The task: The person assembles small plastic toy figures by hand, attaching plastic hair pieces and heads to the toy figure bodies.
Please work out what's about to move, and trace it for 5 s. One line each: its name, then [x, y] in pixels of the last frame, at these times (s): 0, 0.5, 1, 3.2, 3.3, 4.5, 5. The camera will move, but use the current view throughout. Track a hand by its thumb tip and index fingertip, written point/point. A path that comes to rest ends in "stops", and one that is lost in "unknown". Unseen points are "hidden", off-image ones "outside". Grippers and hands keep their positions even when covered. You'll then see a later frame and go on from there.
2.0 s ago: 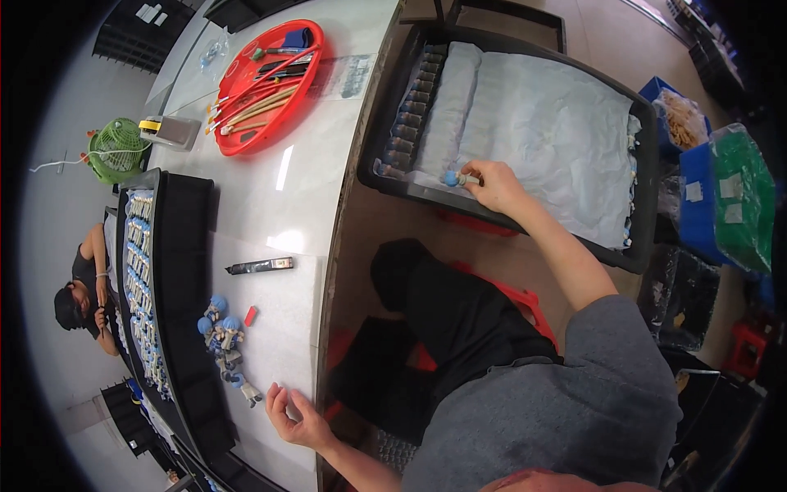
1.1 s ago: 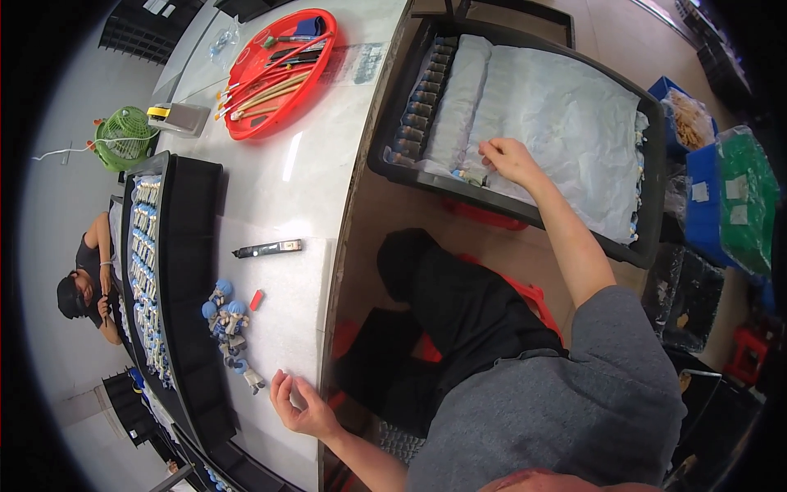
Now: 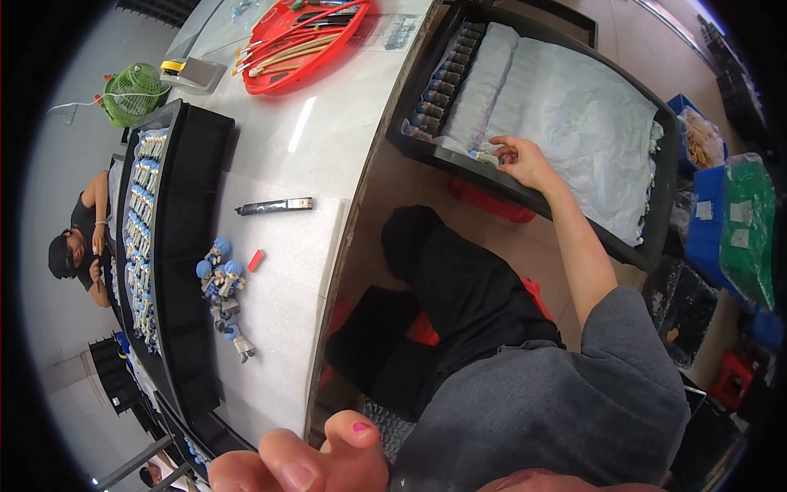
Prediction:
blue-haired toy figure: [486, 157] [489, 155] [481, 145] [272, 338] [272, 336] [265, 344] [264, 338]
small red and gray eraser block: [256, 261] [256, 261] [256, 261] [279, 298] [278, 297] hidden hidden
right hand: [500, 170]/[491, 141] [505, 166]/[500, 139] [506, 154]/[504, 120] [276, 302]/[273, 287] [275, 300]/[273, 284] [269, 311]/[268, 285] [268, 308]/[267, 281]

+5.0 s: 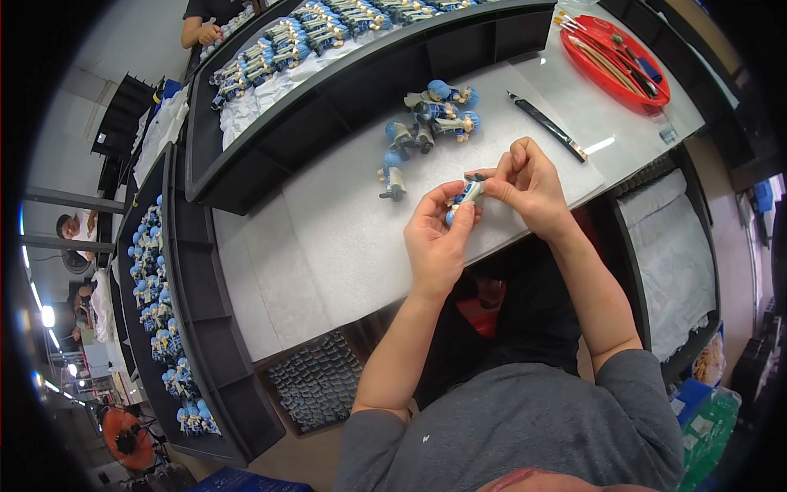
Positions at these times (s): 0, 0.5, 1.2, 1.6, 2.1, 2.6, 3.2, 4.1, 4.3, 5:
blue-haired toy figure: [465, 199] [462, 194] [460, 194] [467, 209] [665, 219] [620, 245] [624, 238] hidden hidden hidden
blue-haired toy figure: [392, 177] [392, 177] [392, 177] [392, 177] [392, 177] [392, 177] [392, 177] [393, 165] [396, 164] [383, 150]
left hand: [469, 204]/[462, 184] [457, 202]/[441, 180] [461, 203]/[446, 184] [456, 211]/[430, 179] [442, 207]/[431, 180] [436, 206]/[427, 185] [448, 212]/[436, 191] [409, 162]/[380, 138] [410, 170]/[388, 143] [374, 149]/[369, 127]
right hand: [486, 181]/[513, 164] [509, 139]/[530, 136] [505, 145]/[527, 136] [495, 218]/[479, 195] [658, 231]/[663, 228] [619, 255]/[623, 251] [638, 233]/[642, 230] [465, 180]/[462, 164] [464, 180]/[462, 165] [390, 179]/[399, 147]

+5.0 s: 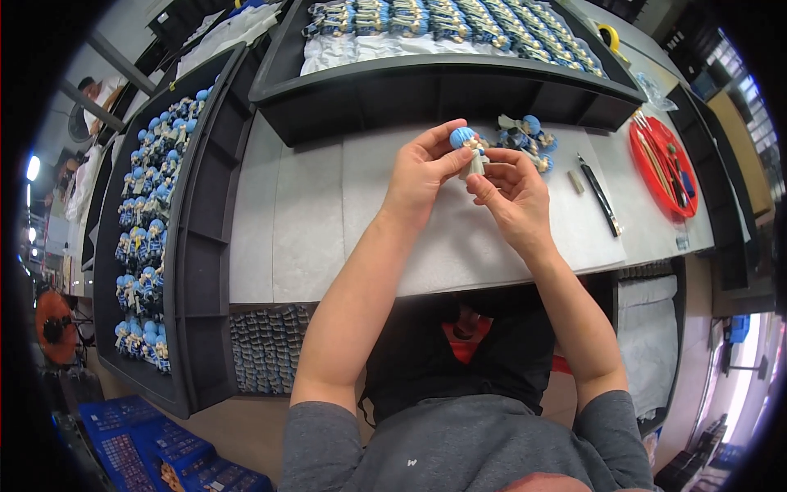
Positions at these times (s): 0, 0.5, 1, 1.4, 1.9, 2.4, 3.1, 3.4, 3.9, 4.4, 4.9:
blue-haired toy figure: [471, 151] [464, 149] [461, 154] [462, 155] [465, 155] [469, 152] [475, 154] [474, 156] [472, 161] [472, 164] [472, 168]
left hand: [466, 145]/[465, 125] [444, 131]/[453, 114] [441, 135]/[454, 117] [441, 137]/[454, 119] [448, 138]/[453, 123] [452, 139]/[459, 124] [453, 144]/[459, 120] [454, 149]/[458, 121] [452, 167]/[460, 124] [450, 170]/[462, 127] [449, 175]/[466, 126]
right hand: [471, 179]/[484, 156] [461, 183]/[478, 159] [463, 187]/[482, 165] [463, 186]/[482, 164] [465, 187]/[483, 159] [471, 181]/[492, 155] [475, 176]/[497, 150] [477, 177]/[500, 149] [477, 178]/[497, 150] [475, 180]/[496, 149] [473, 183]/[490, 154]

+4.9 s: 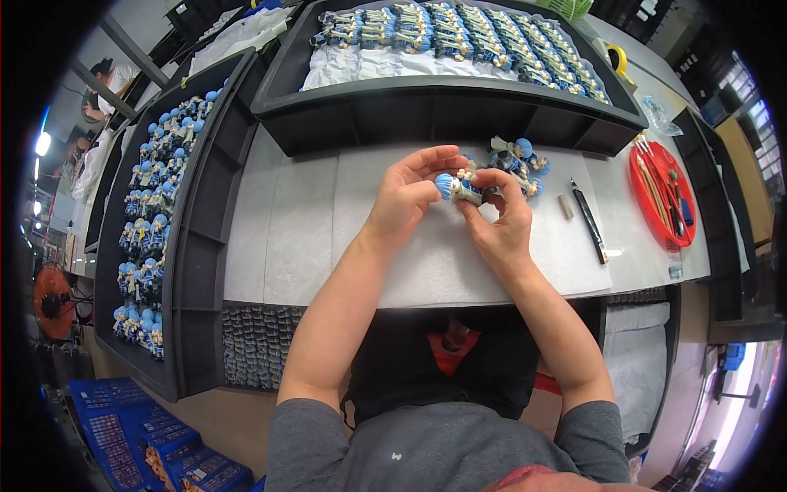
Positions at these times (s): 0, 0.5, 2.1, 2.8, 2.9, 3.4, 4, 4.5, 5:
blue-haired toy figure: [460, 189] [455, 195] [594, 336] hidden hidden hidden hidden hidden hidden
blue-haired toy figure: [466, 171] [466, 171] [466, 171] [466, 171] [467, 169] [470, 198] [472, 209] stops
left hand: [435, 196]/[457, 148] [436, 185]/[445, 156] [400, 163]/[412, 141] [431, 168]/[436, 158] [436, 168]/[440, 160] [457, 171]/[469, 165] [460, 187]/[472, 176] [459, 183]/[474, 172] [464, 194]/[473, 173]
right hand: [461, 204]/[479, 177] [456, 206]/[471, 180] [597, 340]/[598, 343] [477, 212]/[481, 176] [472, 199]/[469, 170] [494, 217]/[502, 191] [482, 229]/[487, 205] [486, 226]/[491, 203] [485, 228]/[504, 198]

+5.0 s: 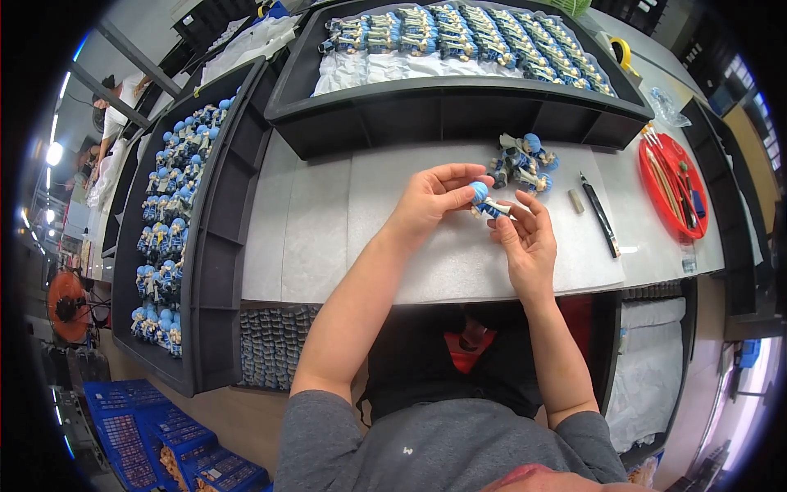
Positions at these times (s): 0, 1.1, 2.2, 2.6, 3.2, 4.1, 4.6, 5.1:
blue-haired toy figure: [488, 203] [489, 213] [490, 221] [468, 221] [653, 332] [626, 335] stops
blue-haired toy figure: [523, 161] [523, 161] [523, 161] [523, 161] [523, 161] [523, 161] [515, 161] [504, 173]
left hand: [475, 190]/[483, 169] [472, 212]/[489, 172] [479, 226]/[491, 183] [467, 200]/[475, 171] [448, 187]/[455, 165] [466, 192]/[471, 176] [479, 190]/[482, 175] [476, 171]/[485, 159]
right hand: [496, 224]/[515, 193] [486, 237]/[511, 195] [498, 239]/[507, 199] [483, 236]/[493, 215] [651, 334]/[655, 335] [659, 305]/[673, 300] [512, 172]/[506, 146] [532, 175]/[527, 162]

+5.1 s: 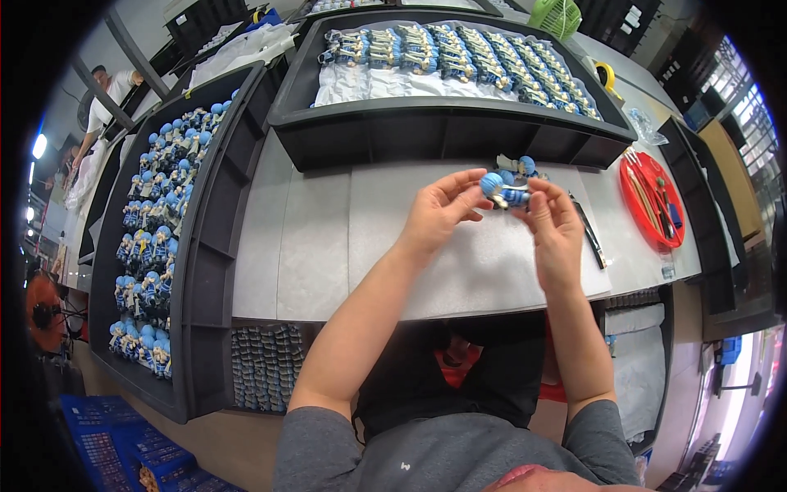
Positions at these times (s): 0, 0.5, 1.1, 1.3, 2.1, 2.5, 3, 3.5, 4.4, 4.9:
blue-haired toy figure: [505, 192] [476, 219] [480, 219] [480, 221] [487, 219] [490, 217] [484, 220] [520, 227] [609, 343] hidden
left hand: [480, 190]/[487, 178] [472, 195]/[478, 190] [473, 199]/[481, 189] [475, 201]/[483, 189] [487, 221]/[486, 189] [483, 215]/[483, 193] [473, 213]/[484, 193] [441, 189]/[451, 179] [442, 193]/[449, 181] [469, 204]/[469, 193]
right hand: [534, 195]/[527, 183] [487, 235]/[483, 218] [490, 238]/[489, 217] [490, 239]/[490, 217] [496, 237]/[508, 212] [499, 240]/[509, 213] [497, 248]/[507, 213] [524, 242]/[535, 221] [610, 344]/[613, 344] [640, 292]/[648, 283]

